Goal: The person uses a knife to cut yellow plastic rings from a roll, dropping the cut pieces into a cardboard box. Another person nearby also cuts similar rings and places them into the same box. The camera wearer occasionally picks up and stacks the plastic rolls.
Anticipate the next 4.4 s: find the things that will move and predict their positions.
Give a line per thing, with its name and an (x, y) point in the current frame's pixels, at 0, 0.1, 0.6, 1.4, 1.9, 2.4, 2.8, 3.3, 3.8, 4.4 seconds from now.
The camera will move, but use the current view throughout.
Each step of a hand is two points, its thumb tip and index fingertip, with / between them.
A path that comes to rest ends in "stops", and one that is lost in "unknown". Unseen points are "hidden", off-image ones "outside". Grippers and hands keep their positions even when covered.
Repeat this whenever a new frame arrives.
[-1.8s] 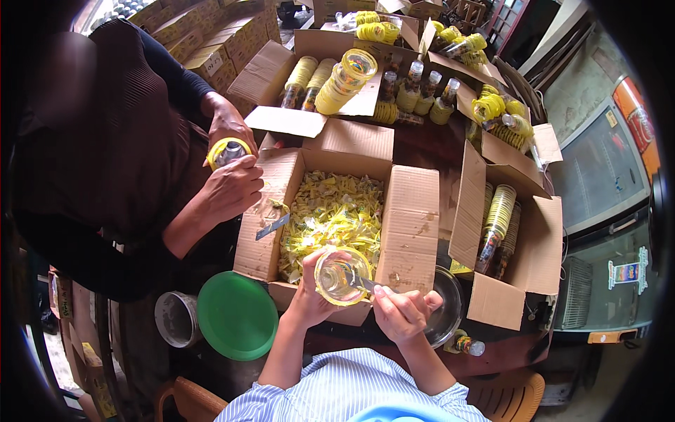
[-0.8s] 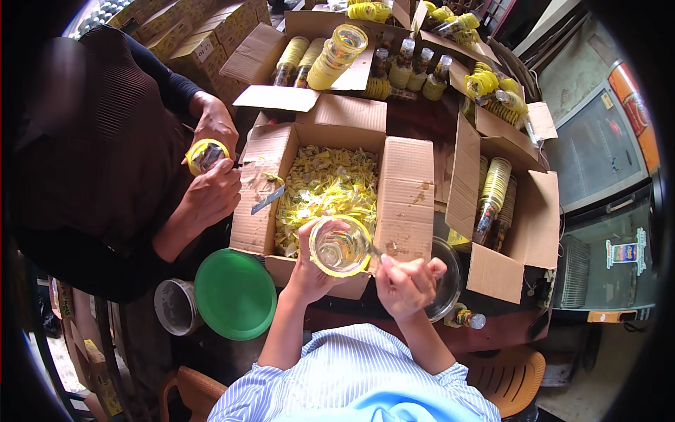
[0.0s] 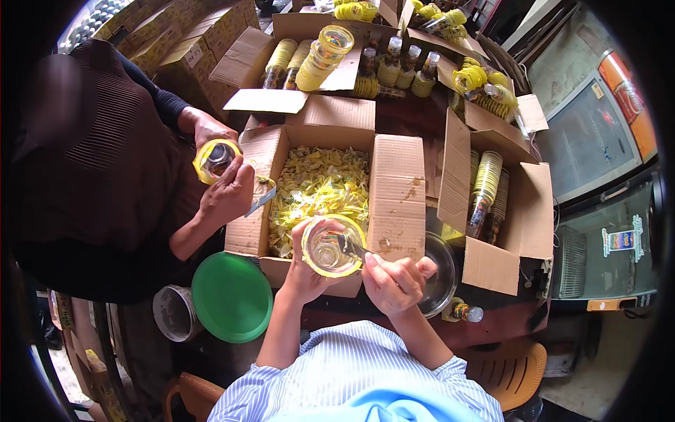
small metal knife blade: (356, 249) (358, 253) (357, 238) (370, 248) (374, 240) (373, 233) (373, 229) (380, 219) (355, 237) (361, 236)
left hand: (356, 273)/(321, 222) (357, 271)/(321, 222) (356, 272)/(321, 223) (353, 265)/(323, 220) (350, 263)/(324, 217) (354, 270)/(329, 219) (356, 270)/(336, 221) (348, 261)/(332, 216) (344, 253)/(337, 215) (352, 258)/(336, 216)
right hand: (369, 262)/(367, 262) (370, 262)/(367, 263) (369, 250)/(367, 248) (374, 258)/(373, 257) (371, 252)/(372, 248) (369, 250)/(373, 250) (371, 241)/(374, 237) (378, 239)/(379, 234) (363, 253)/(363, 247) (360, 248)/(364, 240)

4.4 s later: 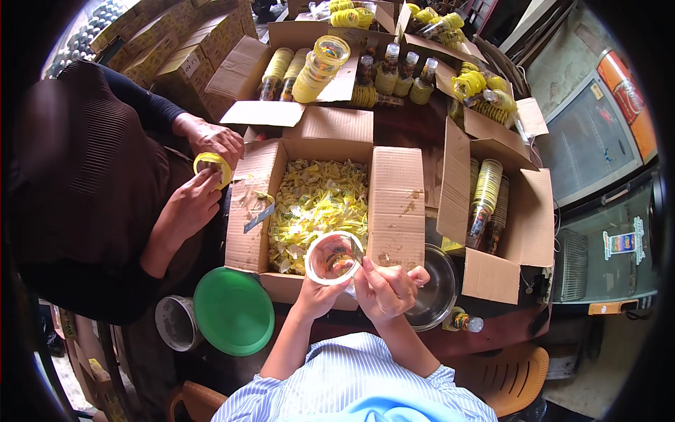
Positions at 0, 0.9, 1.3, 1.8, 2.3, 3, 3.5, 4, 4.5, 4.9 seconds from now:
small metal knife blade: (359, 256) (367, 260) (363, 270) (363, 270) (359, 268) (354, 273) (352, 270) (357, 268) (355, 264) (360, 267)
left hand: (351, 277)/(334, 235) (357, 284)/(339, 236) (357, 292)/(340, 240) (355, 295)/(338, 246) (350, 292)/(336, 243) (346, 300)/(336, 245) (350, 286)/(340, 237) stops
right hand: (358, 268)/(362, 261) (370, 272)/(373, 270) (376, 276)/(375, 276) (371, 277)/(371, 276) (368, 279)/(368, 277) (364, 279)/(362, 276) (362, 279)/(362, 279) (367, 275)/(368, 275) (364, 269)/(363, 269) (373, 274)/(371, 274)

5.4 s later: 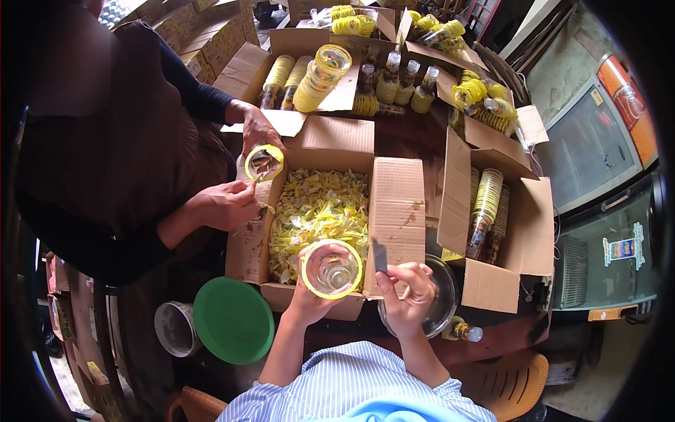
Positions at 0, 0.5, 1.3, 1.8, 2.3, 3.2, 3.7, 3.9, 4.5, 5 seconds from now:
clear plastic cup with yellow rim: (332, 270) (324, 267) (315, 257) (322, 262) (318, 266) (312, 269) (284, 272) (283, 273) (296, 321) (290, 333)
small metal knife blade: (380, 258) (370, 257) (378, 261) (378, 261) (379, 262) hidden hidden hidden (386, 259) (397, 260)
left hand: (354, 288)/(333, 246) (342, 285)/(320, 242) (335, 273)/(309, 236) (342, 272)/(311, 241) (338, 276)/(308, 244) (333, 285)/(308, 249) (307, 283)/(276, 253) (305, 285)/(277, 257) (310, 320)/(281, 297) (300, 331)/(276, 310)
right hand: (376, 275)/(382, 270) (382, 269)/(381, 264) (384, 273)/(389, 261) (359, 270)/(362, 267) (361, 249)/(362, 252) (357, 242)/(354, 248) (343, 247)/(346, 221) (353, 242)/(360, 226) (393, 275)/(435, 250) (411, 270)/(427, 251)

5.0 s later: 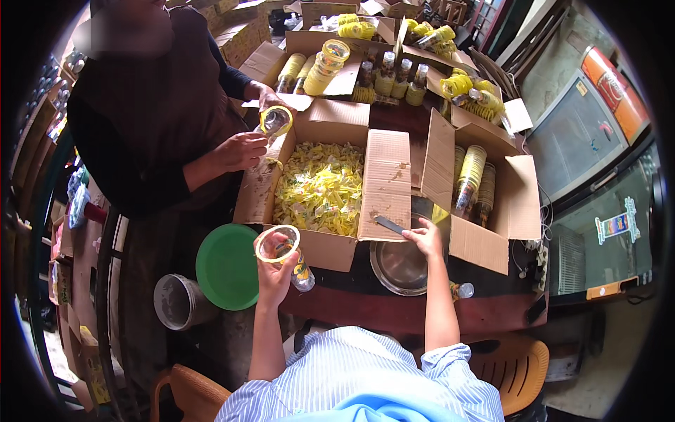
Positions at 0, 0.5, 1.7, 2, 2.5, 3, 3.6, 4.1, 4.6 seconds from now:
clear plastic cup with yellow rim: (286, 256) (334, 262) (326, 239) (324, 245) (316, 255) (356, 262) (339, 251) (315, 268) (312, 236)
small metal knife blade: (390, 225) (374, 215) (366, 217) (372, 220) (365, 226) (363, 220) (357, 217) (391, 198) (374, 203)
left hand: (295, 254)/(276, 233) (338, 274)/(345, 248) (329, 255)/(328, 231) (328, 262)/(331, 236) (320, 273)/(322, 244) (356, 284)/(364, 253) (346, 263)/(353, 238) (323, 283)/(330, 259) (322, 236)/(308, 210)
right hand: (402, 232)/(418, 219) (387, 222)/(398, 207) (382, 224)/(392, 206) (382, 224)/(392, 210) (377, 226)/(384, 215) (374, 220)/(384, 208) (369, 216)/(381, 206) (402, 210)/(397, 207) (374, 224)/(373, 215)

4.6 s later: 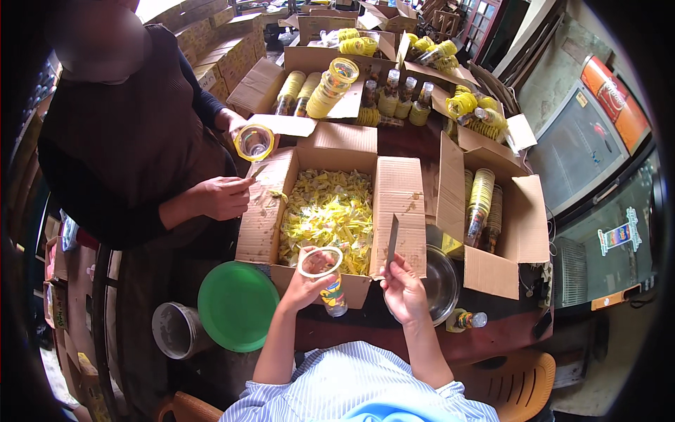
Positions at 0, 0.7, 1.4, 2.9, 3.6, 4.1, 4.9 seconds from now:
clear plastic cup with yellow rim: (326, 279) (333, 272) (344, 283) (350, 273) (350, 270) (350, 268) (342, 260)
small metal knife blade: (392, 243) (352, 274) (356, 272) (359, 268) (358, 262) (360, 260) (365, 249)
left hand: (337, 279)/(320, 249) (359, 286)/(318, 250) (362, 295)/(326, 261) (367, 289)/(333, 244) (367, 286)/(334, 241) (365, 288)/(335, 238) (366, 286)/(341, 236)
right hand: (393, 265)/(391, 255) (363, 282)/(366, 282) (378, 278)/(375, 274) (385, 272)/(385, 269) (382, 267)/(379, 262) (385, 265)/(380, 261) (372, 260)/(375, 256)

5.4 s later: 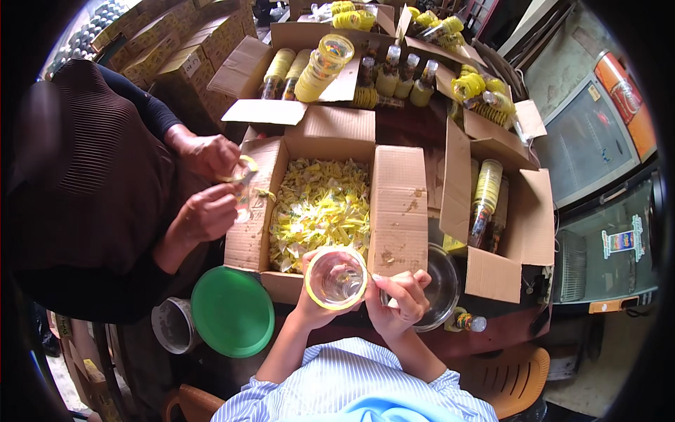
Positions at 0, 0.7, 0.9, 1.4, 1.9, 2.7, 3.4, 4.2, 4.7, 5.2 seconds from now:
small metal knife blade: (370, 274) (374, 263) (372, 260) (373, 258) (370, 263) (370, 264) (374, 262) (371, 260) stops
right hand: (371, 280)/(374, 280) (375, 274)/(379, 274) (373, 268)/(376, 267) (373, 266)/(375, 265) (372, 274)/(376, 274) (374, 271)/(375, 273) (373, 275)/(378, 275) (374, 267)/(378, 267) (372, 272)/(371, 274) (373, 276)/(376, 278)

